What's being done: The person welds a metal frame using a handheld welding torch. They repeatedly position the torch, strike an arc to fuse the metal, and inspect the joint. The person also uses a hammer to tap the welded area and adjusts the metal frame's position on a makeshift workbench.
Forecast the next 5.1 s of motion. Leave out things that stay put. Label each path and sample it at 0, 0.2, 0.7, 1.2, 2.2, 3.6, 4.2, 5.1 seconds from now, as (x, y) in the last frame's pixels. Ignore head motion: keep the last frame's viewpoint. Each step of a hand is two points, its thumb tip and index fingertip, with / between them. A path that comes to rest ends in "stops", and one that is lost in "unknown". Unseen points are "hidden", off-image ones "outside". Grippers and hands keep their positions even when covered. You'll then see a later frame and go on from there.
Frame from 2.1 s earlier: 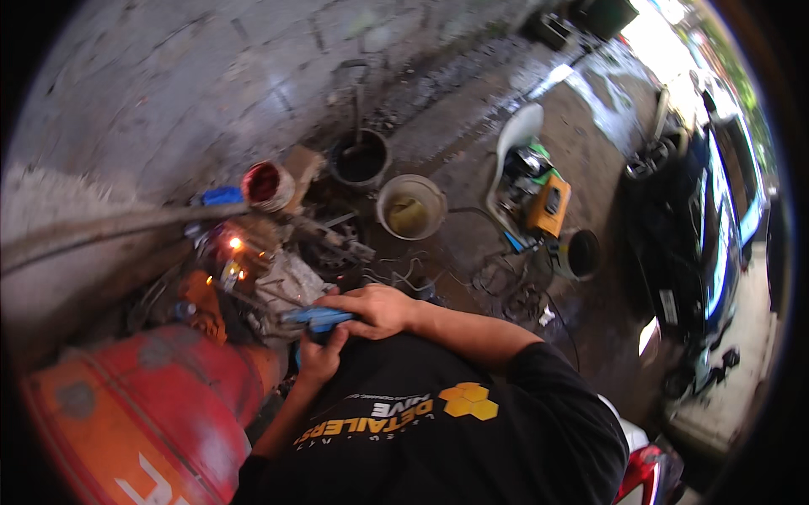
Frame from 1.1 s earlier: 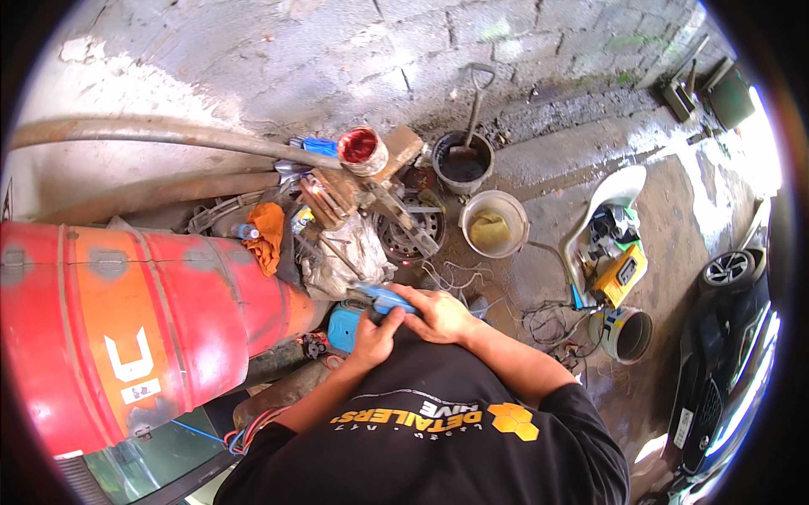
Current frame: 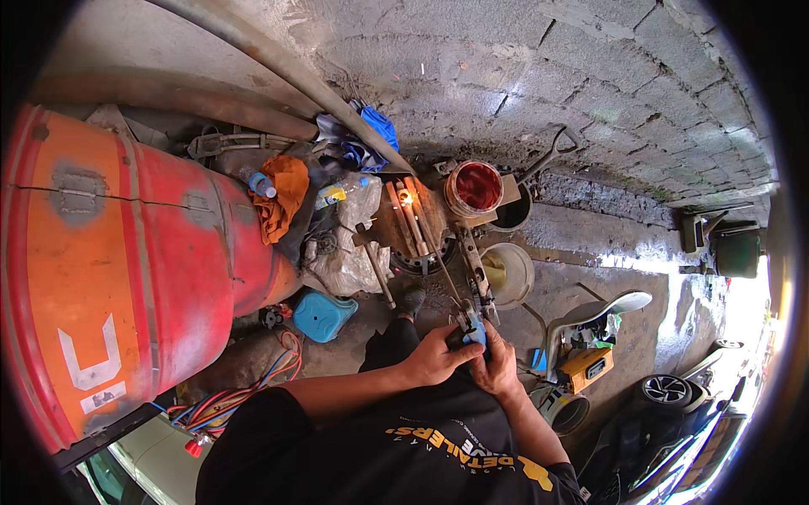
blue welding electrode holder: (474, 327) (474, 327) (466, 330) (465, 328) (458, 320) (436, 335) (456, 400) (312, 399)
left hand: (480, 350)/(479, 339) (481, 351)/(480, 340) (475, 354)/(473, 343) (472, 350)/(469, 343) (464, 341)/(464, 336) (443, 349)/(444, 340) (460, 406)/(460, 388) (294, 385)/(303, 403)
right hand: (469, 350)/(481, 318) (470, 350)/(483, 319) (466, 357)/(479, 324) (465, 355)/(477, 322) (458, 348)/(470, 315) (450, 363)/(456, 326) (469, 426)/(475, 388) (545, 361)/(543, 370)

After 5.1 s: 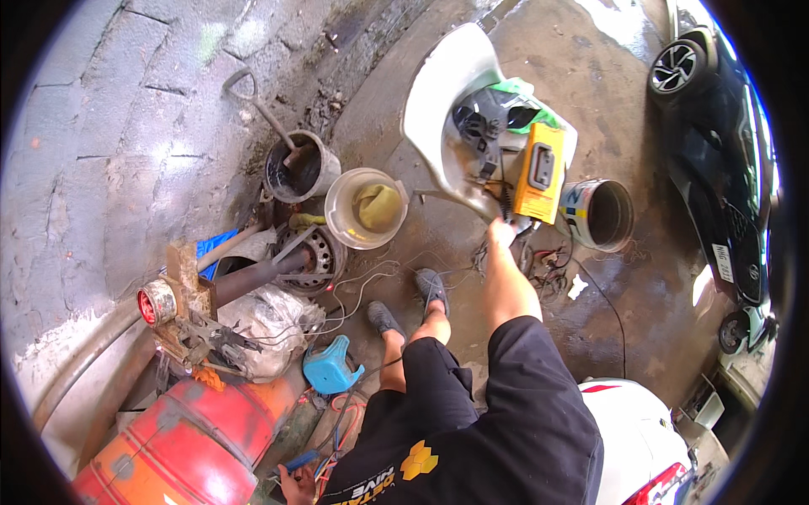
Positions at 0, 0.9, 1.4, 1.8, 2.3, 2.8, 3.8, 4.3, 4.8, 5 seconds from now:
blue welding electrode holder: (300, 462) (326, 453) (336, 415) (317, 394) (315, 402) (310, 403) (336, 422) (338, 426) (331, 427) (331, 429)
metal chipping hammer: hidden (457, 224) (308, 307) (181, 338) (175, 352) (179, 353) (181, 352) (184, 340) (174, 354) (163, 351)
left hand: (276, 463)/(291, 470) (309, 460)/(320, 457) (322, 422)/(329, 418) (305, 395)/(314, 392) (305, 404)/(314, 400) (300, 403)/(309, 399) (323, 429)/(331, 426) (324, 434)/(331, 430) stops
right hand: (499, 213)/(514, 218) (462, 231)/(452, 233) (335, 347)/(343, 345) (206, 358)/(217, 354) (197, 377)/(211, 370) (197, 368)/(211, 366) (199, 370)/(212, 364) (210, 363)/(206, 342) (200, 374)/(185, 348) (195, 378)/(179, 352)

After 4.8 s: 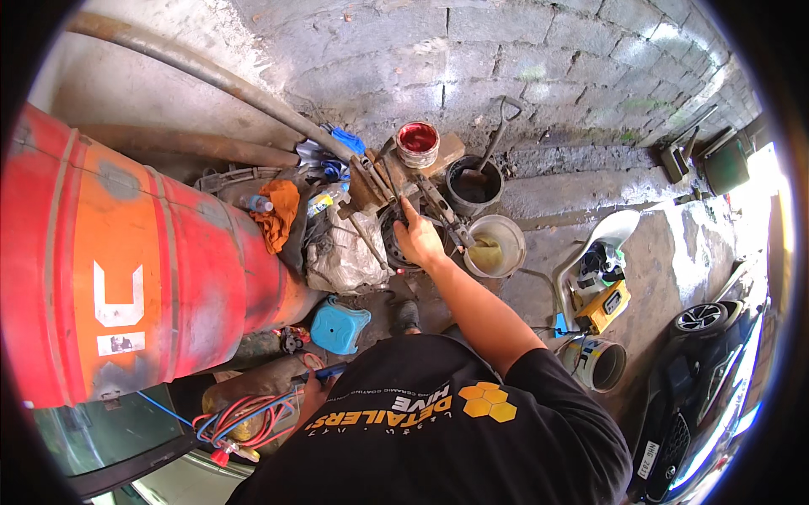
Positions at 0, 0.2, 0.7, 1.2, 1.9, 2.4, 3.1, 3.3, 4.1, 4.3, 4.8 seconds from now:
blue welding electrode holder: (329, 371) (325, 373) (323, 371) (324, 366) (326, 363) (329, 382) (343, 377) (342, 380) (341, 360) (340, 359) (332, 357)
metal chipping hammer: (393, 184) (400, 173) (389, 180) (387, 180) (392, 179) (461, 334) (470, 346) (470, 350) (400, 184) (396, 182) (511, 278)
left hand: (309, 368)/(321, 372) (306, 369)/(317, 372) (304, 370)/(314, 371) (304, 360)/(315, 361) (304, 359)/(316, 361) (316, 376)/(324, 379) (330, 372)/(335, 375) (330, 374)/(336, 378) (328, 356)/(334, 358) (325, 354)/(332, 356) (318, 348)/(327, 353)
right hand: (400, 221)/(409, 193) (399, 218)/(410, 190) (395, 220)/(403, 192) (396, 221)/(402, 193) (403, 223)/(409, 196) (473, 353)/(478, 346) (483, 366)/(488, 360) (480, 369)/(486, 365) (409, 223)/(411, 203) (398, 221)/(403, 200) (395, 241)/(398, 216)

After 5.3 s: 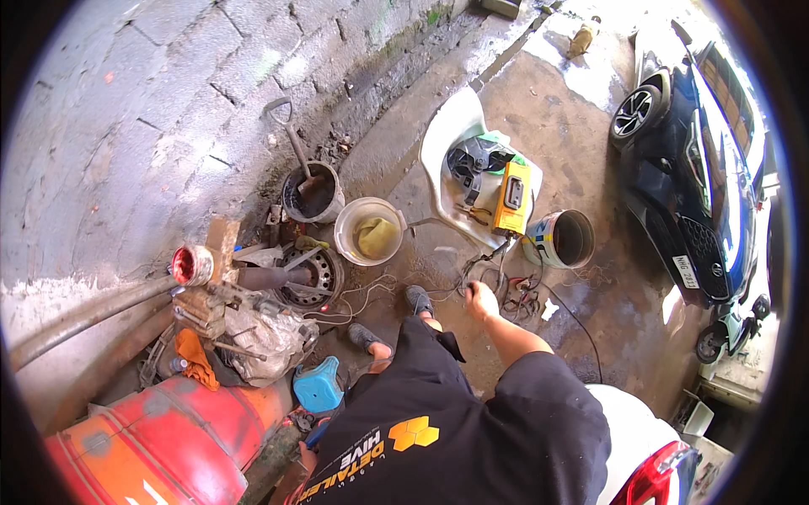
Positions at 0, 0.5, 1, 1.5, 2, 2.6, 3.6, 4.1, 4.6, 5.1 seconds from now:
blue welding electrode holder: (315, 436) (311, 425) (267, 352) (237, 332) (231, 336) stops
left hand: (295, 433)/(306, 435) (289, 429)/(304, 429) (276, 360)/(280, 349) (241, 343)/(246, 328) (237, 348)/(242, 333) (236, 348)/(242, 335) (234, 349)/(239, 337) stops
right hand: (466, 289)/(470, 285) (466, 227)/(475, 219) (297, 365)/(295, 350) (253, 355)/(246, 328) (247, 359)/(241, 330) stops

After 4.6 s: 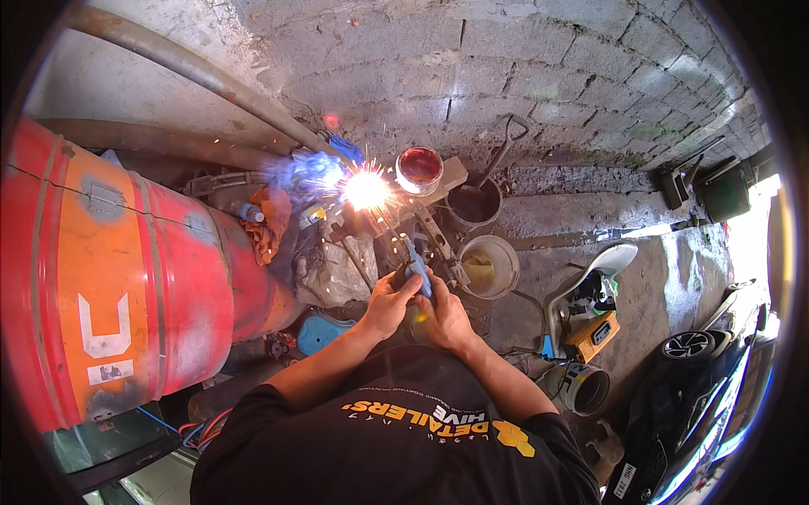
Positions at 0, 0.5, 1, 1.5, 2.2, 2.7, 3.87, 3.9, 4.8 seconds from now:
blue welding electrode holder: (417, 268) (417, 268) (417, 273) (426, 280) (410, 277) (407, 277) (398, 290) (398, 289) (407, 278)
left hand: (416, 278)/(425, 272) (419, 282)/(427, 273) (422, 286)/(427, 275) (430, 297)/(434, 279) (415, 291)/(420, 279) (412, 290)/(419, 278) (409, 302)/(413, 283) (407, 302)/(412, 283) (410, 286)/(415, 280)
right hand: (418, 298)/(429, 270) (420, 301)/(430, 272) (422, 304)/(433, 273) (430, 309)/(441, 280) (418, 306)/(424, 278) (417, 305)/(424, 277) (418, 317)/(420, 285) (417, 317)/(419, 285) (417, 305)/(424, 276)

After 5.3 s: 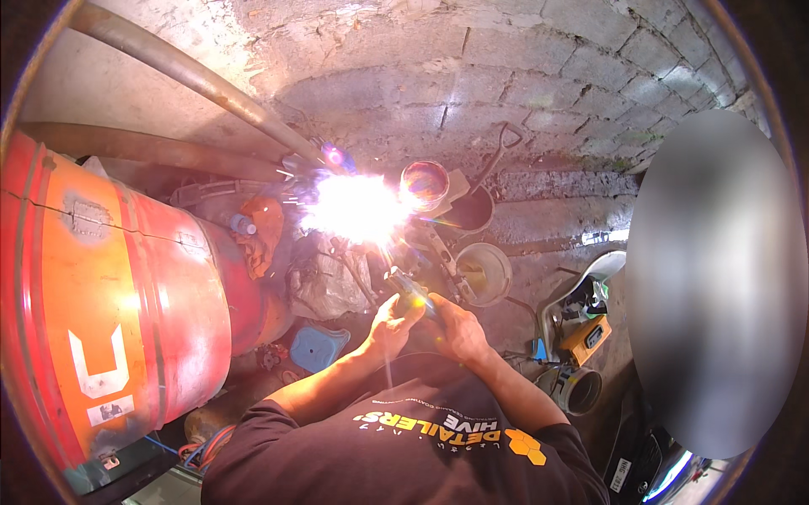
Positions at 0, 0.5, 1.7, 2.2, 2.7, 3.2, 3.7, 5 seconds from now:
blue welding electrode holder: (412, 292) (412, 298) (353, 409) (326, 415) (338, 385) (344, 374) (342, 378) (336, 367)
metal chipping hammer: hidden hidden hidden (535, 334) (548, 287) (413, 238) stops
left hand: (421, 307)/(423, 294) (415, 310)/(418, 294) (346, 388)/(354, 406) (301, 412)/(318, 420) (319, 384)/(332, 389) (326, 371)/(339, 376) (322, 375)/(337, 383) (319, 361)/(332, 368)
right hand: (430, 324)/(432, 294) (426, 329)/(431, 296) (540, 339)/(550, 334) (529, 344)/(536, 346) (541, 309)/(538, 309) (430, 268)/(433, 256) (424, 265)/(425, 254) (424, 264)/(424, 263)

